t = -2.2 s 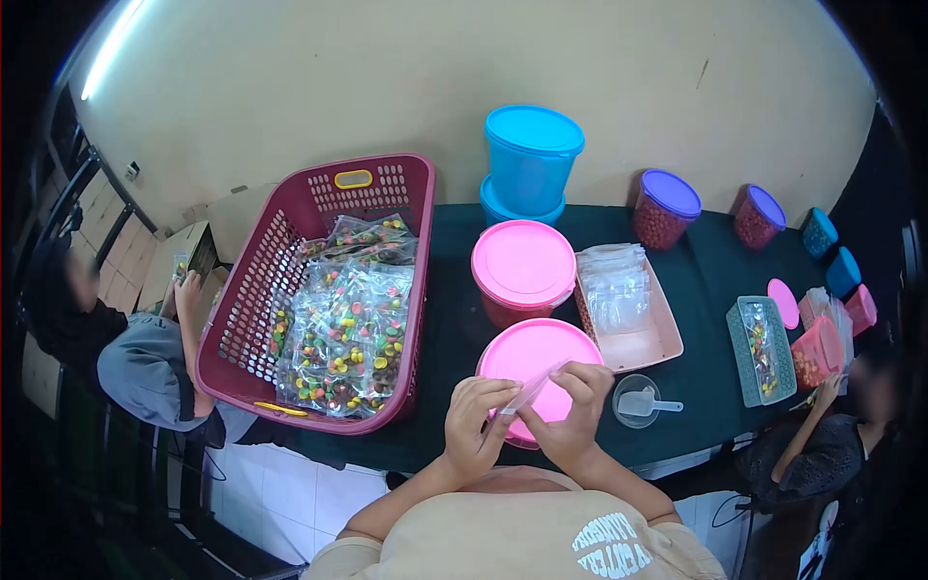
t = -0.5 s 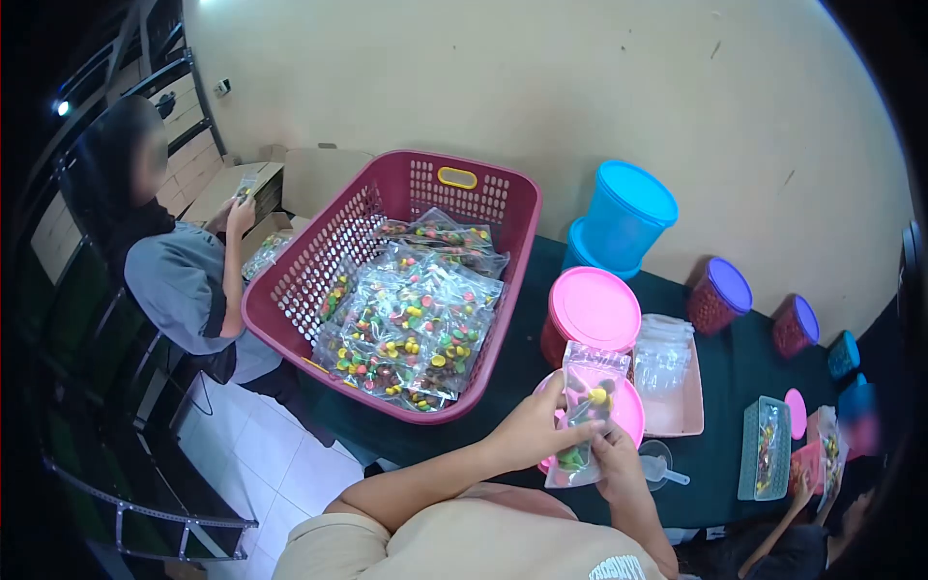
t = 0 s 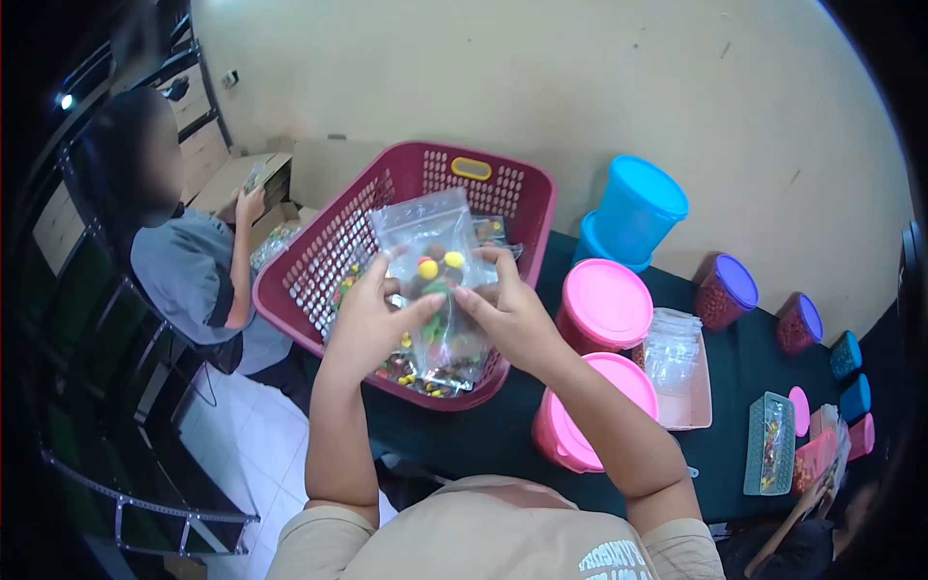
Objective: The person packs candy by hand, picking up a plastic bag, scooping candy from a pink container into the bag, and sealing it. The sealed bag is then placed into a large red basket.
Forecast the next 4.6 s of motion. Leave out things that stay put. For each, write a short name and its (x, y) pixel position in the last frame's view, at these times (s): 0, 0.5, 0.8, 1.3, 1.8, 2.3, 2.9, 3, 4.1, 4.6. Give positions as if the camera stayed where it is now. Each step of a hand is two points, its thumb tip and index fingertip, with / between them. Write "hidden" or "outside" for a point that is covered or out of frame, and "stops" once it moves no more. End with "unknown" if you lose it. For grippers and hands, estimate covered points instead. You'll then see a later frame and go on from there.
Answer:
clear zip bag of candy: (435, 275) (450, 330) (452, 315) (474, 306) stops
clear zip bag: hidden hidden hidden hidden hidden hidden hidden hidden (669, 376) (592, 372)
left hand: (435, 302)/(407, 256) (431, 333)/(416, 302) (432, 334)/(421, 303) (424, 341)/(424, 303) (421, 339)/(422, 300) (421, 337)/(419, 300) (407, 333)/(408, 299) (418, 337)/(420, 304) (414, 305)/(399, 279) (629, 415)/(602, 355)
right hand: (458, 294)/(474, 262) (467, 322)/(470, 316) (469, 322)/(473, 319) (472, 323)/(473, 317) (477, 325)/(481, 316) (755, 393)/(753, 393) (691, 424)/(689, 425) (682, 422)/(683, 422) (683, 382)/(687, 386) (599, 464)/(605, 439)

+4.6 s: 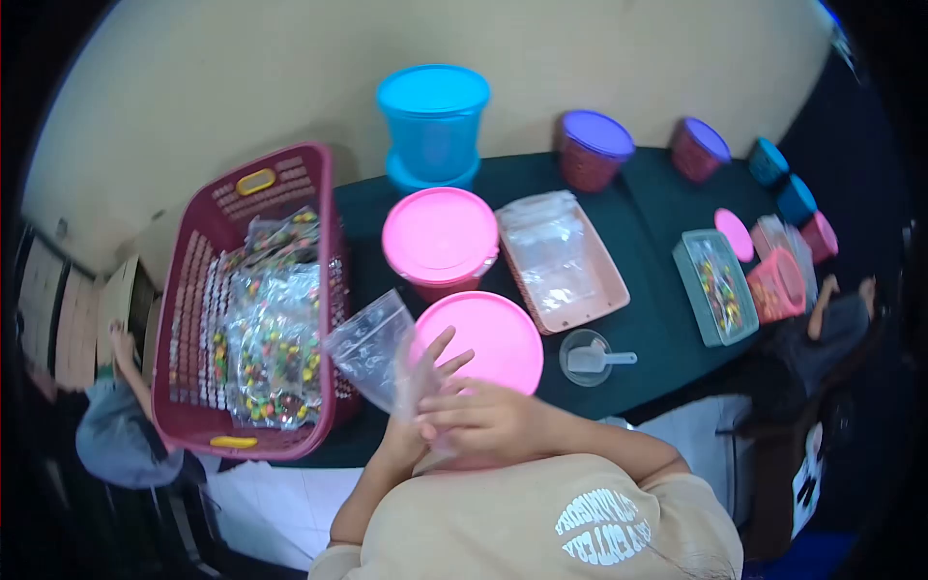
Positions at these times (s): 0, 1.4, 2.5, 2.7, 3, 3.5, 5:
clear zip bag: (394, 370) (475, 417) (436, 395) (433, 387) (404, 391) (392, 397) (393, 395)
translucent plastic scoop: (593, 360) (593, 360) (594, 360) (593, 361) (605, 333) (519, 364) (608, 310)
round pink container lid: (477, 352) (477, 352) (477, 352) (477, 352) (477, 352) (466, 353) (525, 309)
left hand: (434, 419)/(416, 330) (489, 430)/(475, 381) (472, 410)/(431, 353) (464, 418)/(416, 343) (434, 399)/(396, 361) (409, 374)/(394, 354) (412, 380)/(393, 360)
right hand: (456, 454)/(446, 430) (487, 406)/(493, 426) (604, 357)/(618, 342) (604, 362)/(615, 354) (610, 346)/(622, 343) (529, 377)/(524, 355) (588, 330)/(586, 319)

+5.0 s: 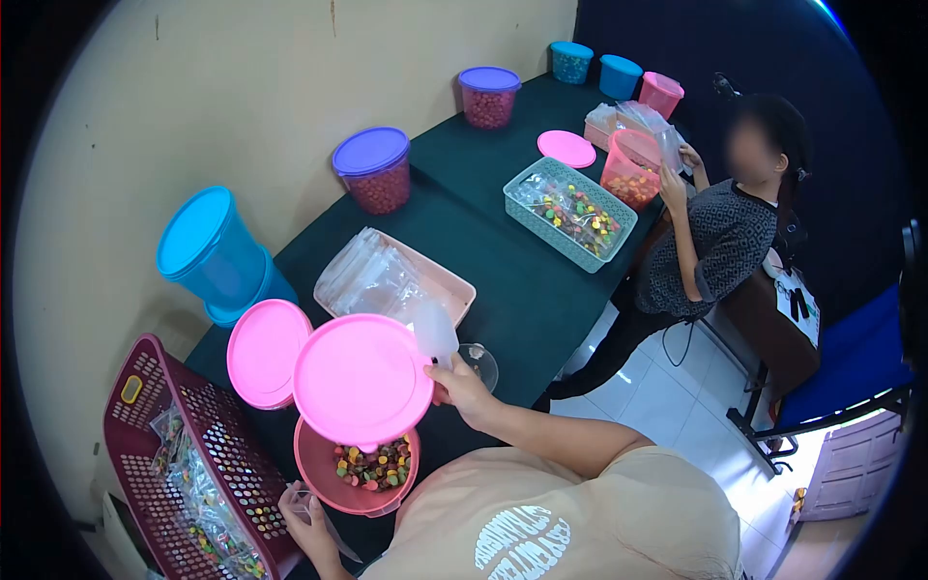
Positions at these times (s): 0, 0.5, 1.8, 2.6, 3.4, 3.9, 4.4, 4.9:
clear zip bag: (310, 515) (318, 516) (305, 510) (319, 521) (344, 518) (342, 516) (336, 517) (340, 510)
translucent plastic scoop: (435, 333) (416, 262) (560, 215) (448, 292) (353, 466) (348, 464) (347, 447) (355, 464)
round pink container lid: (362, 380) (344, 303) (275, 358) stops
left hand: (313, 496)/(294, 486) (328, 505)/(304, 497) (310, 501)/(282, 492) (334, 511)/(301, 505) (359, 513)/(328, 498) (358, 511)/(325, 495) (354, 508)/(316, 503) (375, 502)/(322, 488)
right hand: (425, 366)/(425, 352) (402, 290)/(408, 278) (542, 247)/(549, 241) (454, 314)/(452, 301) (370, 456)/(360, 451) (377, 455)/(356, 439) (382, 435)/(360, 418) (374, 433)/(363, 423)

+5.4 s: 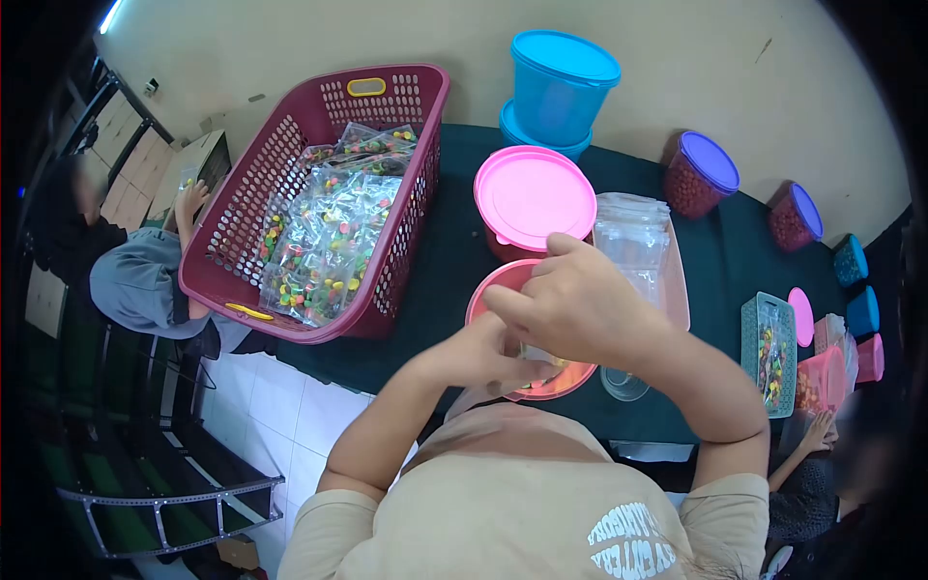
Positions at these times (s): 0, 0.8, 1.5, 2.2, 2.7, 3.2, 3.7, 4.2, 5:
clear zip bag: (496, 377) (462, 339) (463, 338) (475, 347) (460, 346) (444, 338) (495, 359) (453, 352) (442, 348)
translucent plastic scoop: (534, 352) (552, 306) (536, 349) (524, 295) (513, 369) (531, 345) (523, 344) (568, 295) (530, 338)
left hand: (545, 378)/(545, 328) (486, 334)/(483, 301) (489, 349)/(457, 298) (482, 349)/(504, 302) (463, 338)/(473, 301) (453, 339)/(440, 289) (520, 378)/(509, 315) (414, 310)/(450, 282) (424, 317)/(436, 294)
right hand: (523, 320)/(522, 309) (568, 313)/(575, 300) (568, 341)/(571, 338) (573, 301)/(574, 296) (538, 368)/(535, 351) (562, 330)/(567, 330) (552, 341)/(555, 331) (600, 299)/(613, 296) (550, 340)/(553, 328)

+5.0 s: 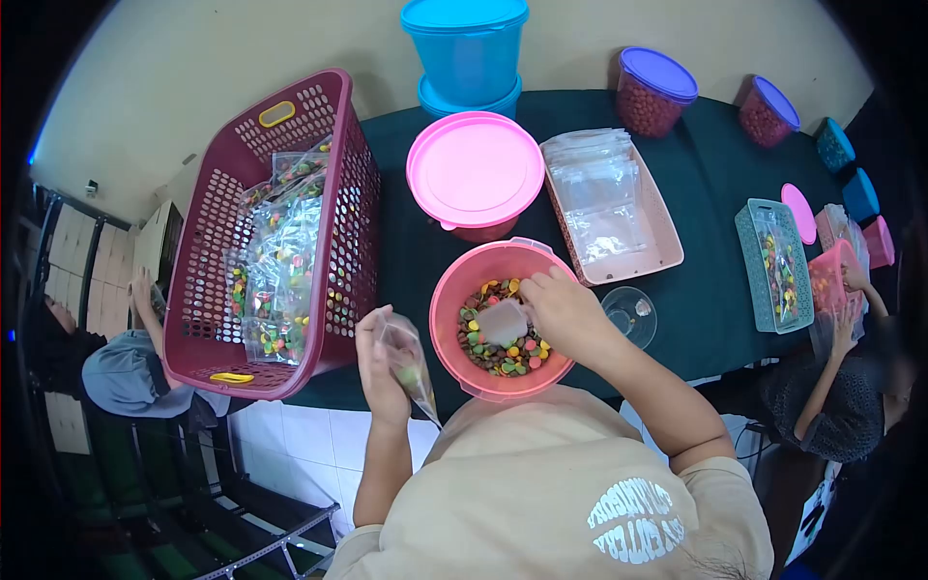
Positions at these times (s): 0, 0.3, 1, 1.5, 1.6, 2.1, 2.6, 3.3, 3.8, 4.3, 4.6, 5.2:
clear zip bag: (406, 365) (411, 343) (421, 384) (412, 368) (403, 358) (414, 359) (415, 351) (382, 333) (415, 359) (432, 413) (449, 405) (447, 365)
translucent plastic scoop: (505, 322) (488, 314) (486, 311) (493, 311) (495, 303) (491, 354) (514, 326) (630, 291) (631, 307) (640, 259) (633, 317) (636, 320)
left hand: (374, 342)/(386, 309) (397, 305)/(412, 289) (401, 369)/(404, 319) (439, 391)/(407, 321) (428, 387)/(399, 320) (433, 374)/(420, 317) (435, 372)/(420, 316) (382, 350)/(391, 281) (410, 359)/(386, 294) (364, 421)/(366, 350) (467, 398)/(403, 353) (492, 372)/(429, 324)
right hand: (526, 318)/(527, 304) (508, 333)/(501, 318) (524, 335)/(521, 331) (527, 335)/(529, 326) (528, 317)/(528, 313) (498, 355)/(519, 355) (537, 326)/(566, 342) (657, 297)/(673, 327) (661, 317)/(670, 326) (658, 288)/(658, 274) (660, 324)/(664, 327) (569, 245)/(559, 210)

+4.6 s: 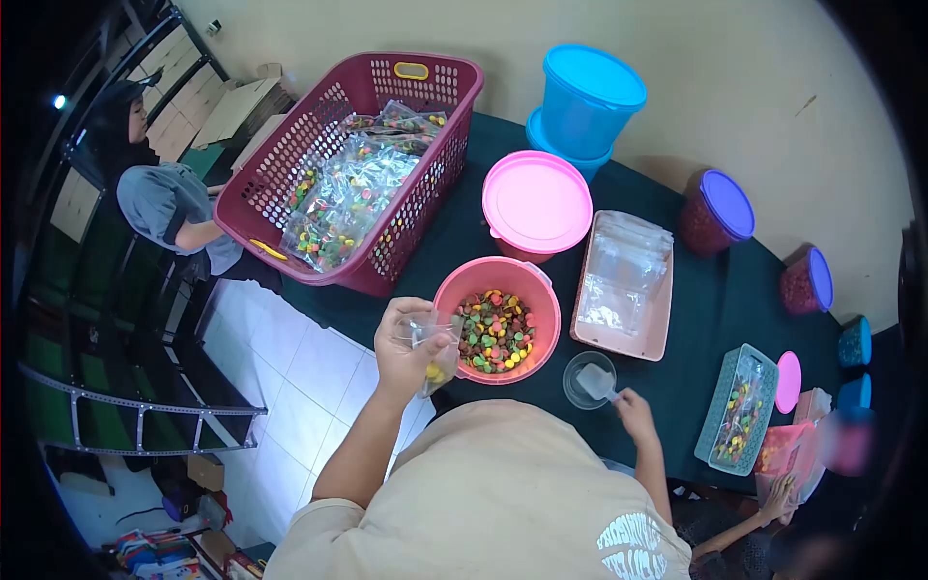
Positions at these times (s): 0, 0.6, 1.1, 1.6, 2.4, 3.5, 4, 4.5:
clear zip bag: (432, 348) (446, 323) (387, 321) (406, 324) (490, 375) (552, 399) (544, 404) (542, 417)
round pink container lid: (538, 203) (538, 203) (531, 268) (497, 326) (499, 317) stops
left hand: (449, 347)/(421, 299) (472, 344)/(450, 288) (416, 335)/(373, 289) (434, 328)/(395, 296) (497, 389)/(479, 356) (532, 392)/(528, 388) (539, 404)/(537, 400) (535, 409)/(531, 409)
right hand: (615, 399)/(617, 403) (573, 294)/(579, 266) (537, 327)/(538, 315) (520, 392)/(512, 383) (519, 403)/(525, 353) (576, 399)/(573, 396) (550, 404)/(550, 395) (542, 408)/(542, 402)

